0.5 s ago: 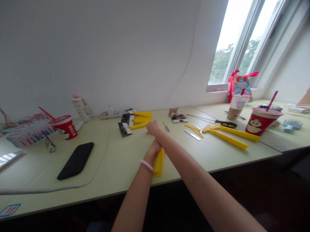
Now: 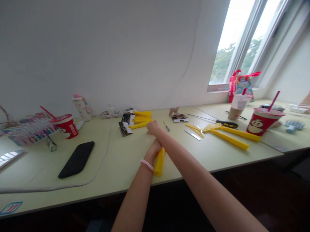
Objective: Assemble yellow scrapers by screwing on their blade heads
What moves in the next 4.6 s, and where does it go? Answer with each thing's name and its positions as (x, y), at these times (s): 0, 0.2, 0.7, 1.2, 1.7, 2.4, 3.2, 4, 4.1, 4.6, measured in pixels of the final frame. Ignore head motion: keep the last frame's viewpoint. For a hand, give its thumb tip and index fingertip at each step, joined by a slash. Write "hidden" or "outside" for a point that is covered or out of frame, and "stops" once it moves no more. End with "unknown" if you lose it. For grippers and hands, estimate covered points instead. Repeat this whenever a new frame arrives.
yellow scraper: hidden hidden (160, 154) (160, 152) (155, 147) (156, 148) (158, 149) stops
right hand: (144, 130)/(145, 126) (148, 130)/(147, 129) (169, 129)/(168, 130) (168, 138)/(168, 138) (166, 132)/(165, 132) (162, 131)/(161, 133) (167, 129)/(166, 131) (164, 131)/(166, 135) (164, 131)/(166, 135) (168, 130)/(170, 134)

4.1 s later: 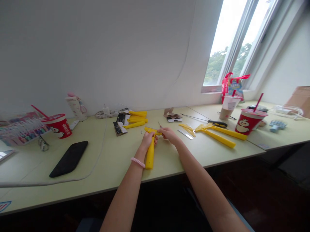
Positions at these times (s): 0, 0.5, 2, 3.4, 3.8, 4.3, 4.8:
yellow scraper: (151, 148) (153, 148) (148, 137) (146, 141) stops
small thin screwdriver with red collar: (160, 125) (160, 125) (160, 125) (160, 125) (160, 126) (171, 124) (166, 127)
left hand: (156, 132)/(156, 133) (158, 135)/(158, 129) (152, 130)/(147, 123) (152, 134)/(150, 126) (151, 134)/(148, 127) stops
right hand: (157, 130)/(159, 134) (161, 130)/(163, 134) (160, 135)/(159, 135) (162, 126)/(161, 128) (161, 128)/(161, 130) (176, 123)/(174, 123) (170, 126)/(167, 126)

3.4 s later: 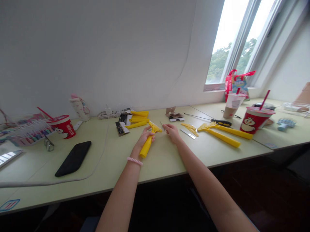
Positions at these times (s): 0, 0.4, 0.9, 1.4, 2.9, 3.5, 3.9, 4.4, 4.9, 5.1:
small thin screwdriver with red collar: (162, 126) (162, 126) (173, 123) (168, 126) (170, 127) stops
right hand: (164, 126)/(163, 128) (164, 127)/(164, 129) (178, 123)/(176, 123) (172, 125)/(169, 125) (174, 124)/(171, 123) (173, 124)/(174, 127) (173, 125)/(173, 126) (172, 125)/(173, 126) (171, 126)/(171, 127) (171, 125)/(172, 129)

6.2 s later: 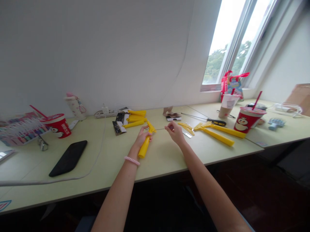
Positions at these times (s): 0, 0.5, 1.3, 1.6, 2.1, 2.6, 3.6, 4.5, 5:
small thin screwdriver with red collar: (166, 128) (165, 129) (174, 128) (173, 131) (173, 131) (173, 131) (173, 131) (169, 130) (165, 125)
left hand: (152, 134)/(150, 126) (152, 133)/(148, 125) (145, 130)/(140, 125) (146, 131)/(140, 125) (151, 133)/(148, 126) (155, 138)/(155, 128) (156, 138)/(156, 128) (152, 134)/(150, 126) (152, 135)/(150, 127)
right hand: (166, 127)/(168, 128) (166, 127)/(168, 130) (161, 129)/(161, 129) (154, 129)/(154, 130) (162, 127)/(161, 129) (156, 127)/(157, 128) (155, 127)/(157, 129) (173, 131)/(173, 131) (171, 125)/(168, 124)

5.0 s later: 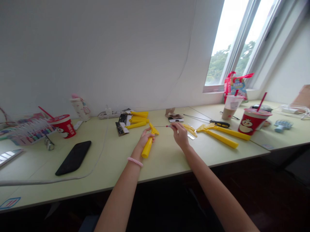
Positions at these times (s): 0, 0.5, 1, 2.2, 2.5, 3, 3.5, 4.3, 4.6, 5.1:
right hand: (173, 126)/(170, 125) (174, 126)/(171, 125) (173, 126)/(170, 126) (172, 126)/(173, 126) (173, 126)/(172, 125) (172, 126)/(172, 130) (172, 125)/(175, 130) (170, 130)/(172, 130) (171, 126)/(173, 130) (173, 126)/(176, 128)

